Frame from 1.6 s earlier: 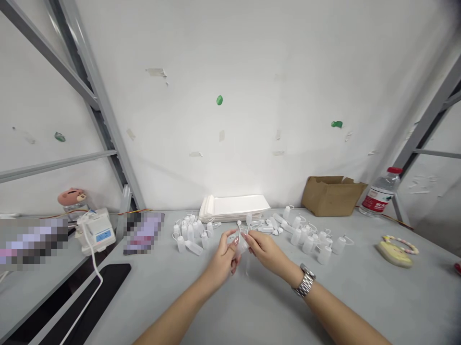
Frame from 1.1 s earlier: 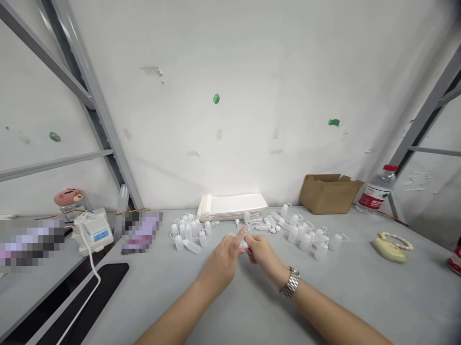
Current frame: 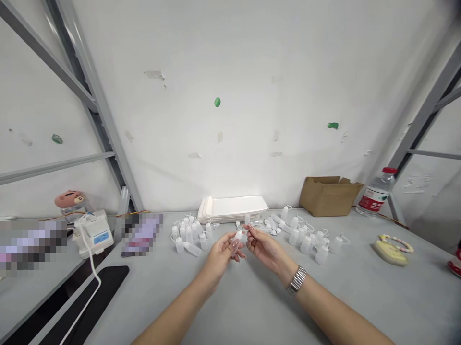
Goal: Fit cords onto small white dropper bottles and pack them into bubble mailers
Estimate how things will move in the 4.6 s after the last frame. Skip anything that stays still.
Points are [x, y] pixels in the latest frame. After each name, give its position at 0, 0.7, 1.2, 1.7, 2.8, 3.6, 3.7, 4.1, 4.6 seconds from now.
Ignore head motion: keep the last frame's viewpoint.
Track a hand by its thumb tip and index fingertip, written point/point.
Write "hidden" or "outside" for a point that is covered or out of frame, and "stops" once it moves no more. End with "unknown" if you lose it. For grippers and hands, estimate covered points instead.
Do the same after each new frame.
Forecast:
right hand: [249, 228]/[246, 227] [250, 228]/[247, 225] [252, 227]/[246, 228] [250, 228]/[245, 233] [251, 228]/[245, 233] [248, 230]/[243, 238] [247, 230]/[243, 240] [256, 222]/[249, 219] [249, 229]/[247, 233]

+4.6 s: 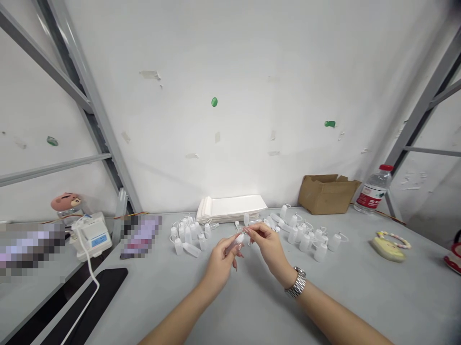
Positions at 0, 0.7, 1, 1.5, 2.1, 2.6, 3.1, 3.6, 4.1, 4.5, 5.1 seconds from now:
small white dropper bottle: [235, 242] [236, 240] [236, 230] [215, 228] stops
small white dropper bottle: hidden hidden hidden hidden [258, 222] [254, 223] [253, 226] [230, 243] [228, 247] [228, 244] [232, 240]
thin white cord: [244, 235] [244, 236] [246, 226] [218, 220] hidden hidden hidden hidden hidden hidden hidden
left hand: [241, 243]/[243, 233] [241, 240]/[237, 229] [238, 239]/[237, 238] [243, 254]/[244, 265] [244, 254]/[244, 265] [241, 253]/[242, 260] [234, 240]/[233, 236] [232, 236]/[236, 243] [223, 233]/[230, 240] [231, 239]/[234, 238] [238, 238]/[238, 237]
right hand: [247, 228]/[246, 232] [247, 226]/[243, 233] [242, 212]/[242, 220] [213, 218]/[215, 224] [240, 225]/[235, 225] [260, 225]/[254, 223] [254, 230]/[253, 228] [233, 244]/[231, 234] [247, 236]/[247, 233] [248, 236]/[248, 237] [255, 220]/[254, 220]

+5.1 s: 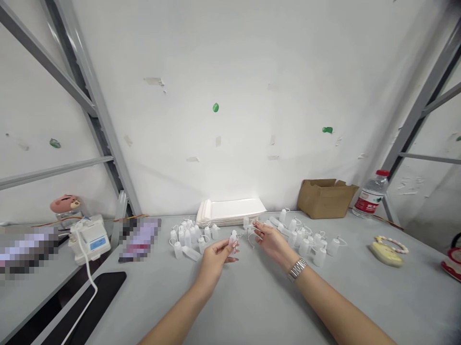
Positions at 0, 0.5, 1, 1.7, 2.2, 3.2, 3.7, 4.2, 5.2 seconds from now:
small white dropper bottle: [232, 243] [235, 244] [236, 244] [238, 245] [236, 245] [234, 244] [222, 236] [220, 236] [237, 243]
thin white cord: [254, 231] [242, 237] [243, 236] [243, 239] [241, 239] [239, 239] [226, 233] [225, 233] [242, 242]
white dropper cap: hidden hidden hidden hidden [275, 233] [275, 233] hidden hidden [247, 235]
left hand: [238, 242]/[238, 240] [241, 245]/[241, 242] [241, 246]/[242, 244] [241, 244]/[245, 241] [239, 242]/[244, 238] [236, 242]/[238, 234] [225, 234]/[223, 226] [225, 233]/[221, 229] [239, 243]/[241, 234]
right hand: [255, 224]/[254, 224] [245, 235]/[244, 238] [242, 233]/[242, 232] [244, 234]/[240, 240] [242, 236]/[236, 238] [240, 239]/[238, 241] [266, 224]/[264, 226] [276, 235]/[276, 238] [248, 234]/[246, 235]

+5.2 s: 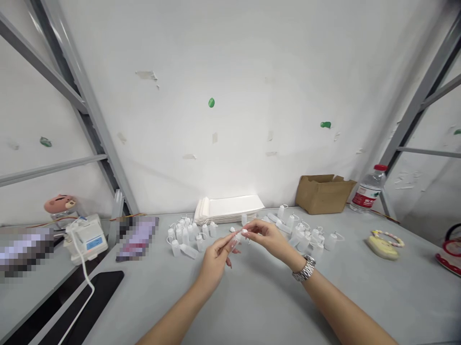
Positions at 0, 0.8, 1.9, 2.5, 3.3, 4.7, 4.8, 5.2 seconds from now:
small white dropper bottle: [235, 240] [238, 246] [237, 247] [237, 246] [220, 233] [225, 240] [224, 240] [228, 242]
thin white cord: [240, 239] [244, 248] hidden hidden [224, 232] [234, 234] stops
white dropper cap: [244, 232] [246, 242] [242, 245] [241, 243] [221, 227] [228, 236] [228, 236] [232, 239]
left hand: [236, 240]/[238, 231] [239, 246]/[244, 242] [233, 249]/[243, 239] [238, 248]/[240, 240] [223, 237]/[225, 231] [234, 238]/[234, 237] [232, 238]/[233, 234] [229, 242]/[235, 232]
right hand: [246, 231]/[243, 232] [245, 239]/[246, 244] [239, 233]/[250, 249] [239, 235]/[249, 249] [255, 228]/[253, 230] [243, 232]/[242, 238] [242, 232]/[242, 238] [242, 234]/[238, 236]

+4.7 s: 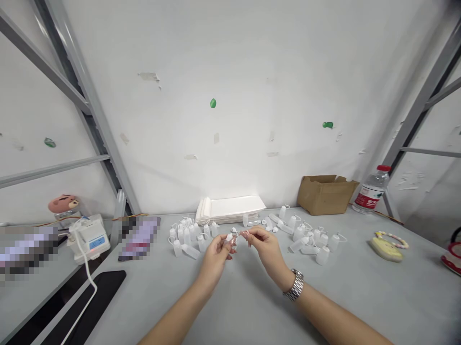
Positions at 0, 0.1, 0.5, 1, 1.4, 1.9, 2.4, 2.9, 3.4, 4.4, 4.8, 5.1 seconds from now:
small white dropper bottle: [226, 241] [225, 241] [229, 243] [231, 244] [232, 245] stops
thin white cord: [236, 235] [235, 235] [237, 236] [241, 237] [241, 232] [245, 242] [245, 241] [245, 242] [244, 243] [245, 248] [245, 242] [245, 247]
white dropper cap: [230, 237] [230, 236] [233, 240] [234, 241] [236, 240] stops
left hand: [235, 239]/[235, 237] [234, 239]/[235, 234] [231, 243]/[237, 232] [235, 244]/[239, 233] [238, 242]/[243, 237] [240, 245]/[246, 241] [239, 244]/[246, 241] [239, 244]/[246, 241] [238, 243]/[246, 241] [238, 246]/[244, 249] [238, 243]/[244, 244] [239, 245]/[246, 242]

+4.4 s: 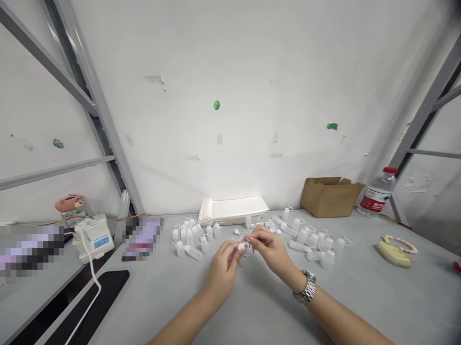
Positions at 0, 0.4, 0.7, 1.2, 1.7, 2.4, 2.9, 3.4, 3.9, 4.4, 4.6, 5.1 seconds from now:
small white dropper bottle: [217, 231] [217, 231] [217, 231] [217, 231] [217, 231] [217, 231] [217, 231] [217, 231] [217, 231] [212, 230] [212, 228] [232, 245]
small white dropper bottle: [237, 250] [237, 248] [237, 249] [238, 251] [234, 246] [231, 220] [227, 225] [218, 231] [216, 231] [220, 229] [221, 228] [227, 226]
thin white cord: [249, 250] [248, 244] [248, 249] [248, 252] [245, 242] [235, 214] [230, 217] hidden hidden hidden hidden hidden
white dropper cap: [241, 246] [241, 243] [241, 245] [241, 247] [238, 241] [231, 214] [227, 219] [218, 225] [216, 227] [220, 224] [221, 223] [227, 220]
left hand: [241, 248]/[248, 251] [241, 245]/[248, 246] [243, 247]/[249, 244] [243, 250]/[248, 251] [240, 244]/[245, 241] [241, 256]/[244, 251] [240, 258]/[244, 253] [235, 252]/[234, 242] [232, 249]/[229, 239] [230, 250]/[229, 241] [229, 250]/[229, 241] [225, 231]/[239, 242]
right hand: [248, 236]/[247, 246] [251, 229]/[245, 235] [249, 235]/[248, 241] [247, 238]/[249, 249] [252, 229]/[246, 233] [232, 210]/[232, 215] [225, 212]/[226, 213] [221, 218]/[214, 224] [217, 224]/[217, 227] [217, 229]/[217, 228] [216, 224]/[216, 222] [242, 243]/[234, 243]

